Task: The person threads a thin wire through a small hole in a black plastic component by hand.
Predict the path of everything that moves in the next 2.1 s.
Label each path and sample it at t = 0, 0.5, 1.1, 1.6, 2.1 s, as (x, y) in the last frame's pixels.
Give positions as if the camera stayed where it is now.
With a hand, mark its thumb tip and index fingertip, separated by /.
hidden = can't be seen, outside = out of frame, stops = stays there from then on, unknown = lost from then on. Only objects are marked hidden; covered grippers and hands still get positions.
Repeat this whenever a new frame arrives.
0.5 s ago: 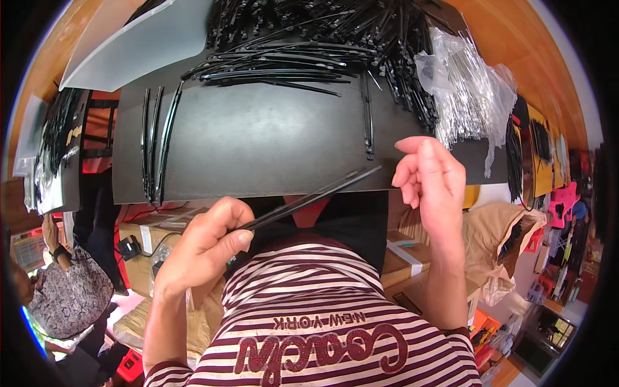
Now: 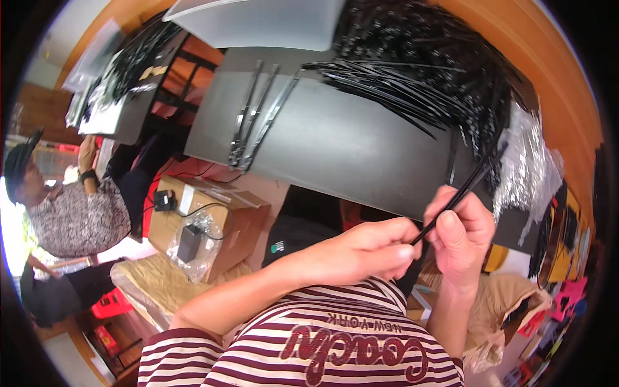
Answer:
long black plastic rib component: (458, 195) (396, 196) (390, 197) (387, 202) (385, 201)
left hand: (413, 250)/(409, 256) (400, 217)/(396, 226) (387, 210)/(387, 216) (383, 214)/(383, 220) (380, 214)/(380, 220)
right hand: (441, 214)/(431, 213) (413, 193)/(416, 213) (512, 231)/(511, 230) (504, 209)/(503, 217) (501, 231)/(501, 237)

